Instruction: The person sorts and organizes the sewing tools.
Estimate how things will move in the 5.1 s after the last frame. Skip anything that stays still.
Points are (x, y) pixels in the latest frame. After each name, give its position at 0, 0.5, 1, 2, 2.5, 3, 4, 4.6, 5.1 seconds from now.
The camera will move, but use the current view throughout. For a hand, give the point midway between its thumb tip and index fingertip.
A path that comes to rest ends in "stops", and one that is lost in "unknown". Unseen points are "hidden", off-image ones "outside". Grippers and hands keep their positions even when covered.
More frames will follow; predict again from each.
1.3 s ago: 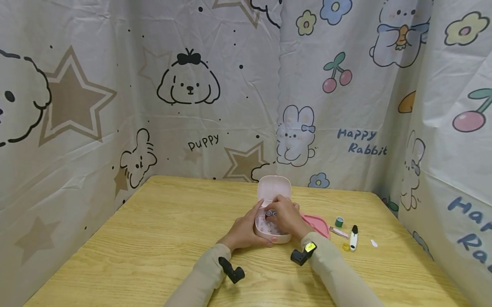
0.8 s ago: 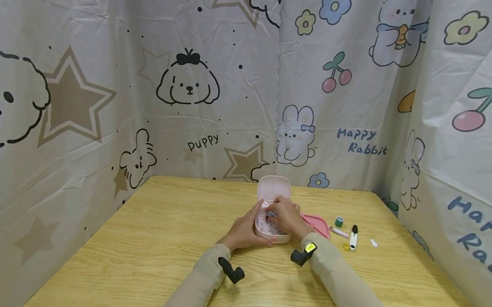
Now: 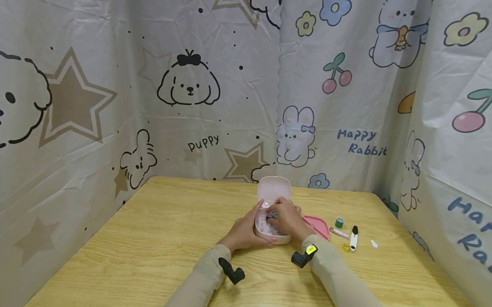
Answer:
right hand: (265, 215) (265, 214) (267, 213) (284, 201) (302, 199) (321, 202) (337, 213) (335, 219) (335, 219)

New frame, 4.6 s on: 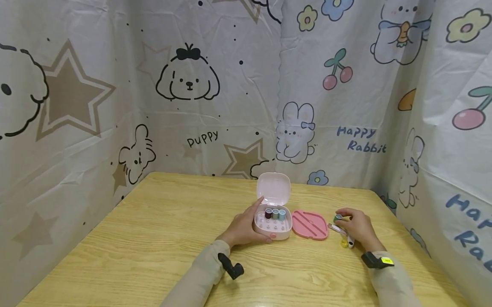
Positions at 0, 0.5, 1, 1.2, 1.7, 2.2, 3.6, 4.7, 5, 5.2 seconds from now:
dark green thread spool: (338, 219) (338, 219) (337, 219) (338, 218) (337, 215) (334, 212) (317, 208) (288, 204) (282, 204) (276, 205)
right hand: (334, 216) (333, 216) (333, 216) (333, 214) (332, 211) (329, 209) (313, 205) (285, 202) (279, 202) (274, 203)

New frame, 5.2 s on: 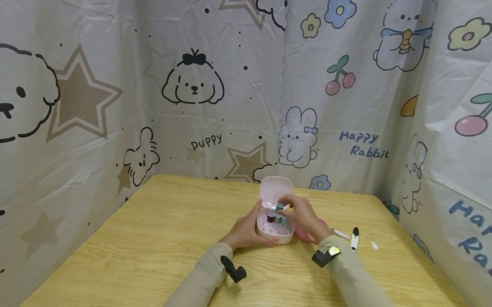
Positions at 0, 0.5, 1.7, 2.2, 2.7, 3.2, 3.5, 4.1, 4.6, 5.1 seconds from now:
dark green thread spool: (279, 208) (269, 210) (264, 212) stops
right hand: (277, 206) (267, 207) (261, 213) stops

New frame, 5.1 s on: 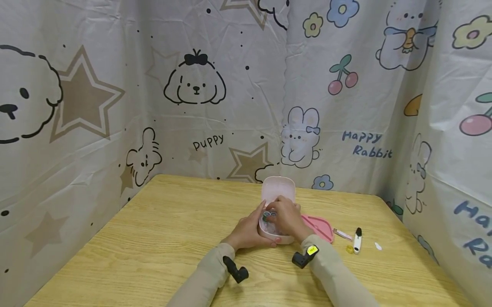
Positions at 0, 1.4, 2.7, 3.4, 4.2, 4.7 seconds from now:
right hand: (265, 213) (302, 209) (306, 224) stops

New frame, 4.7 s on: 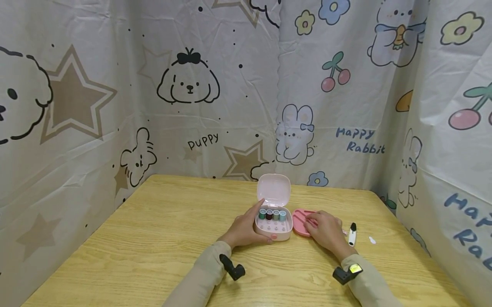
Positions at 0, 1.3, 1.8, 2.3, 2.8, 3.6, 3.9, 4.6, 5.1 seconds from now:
pink divider tray: (309, 223) (308, 217) (301, 216) (288, 216) (275, 217) (272, 219) stops
right hand: (303, 218) (304, 211) (297, 211) (284, 212) (273, 212) (269, 213) stops

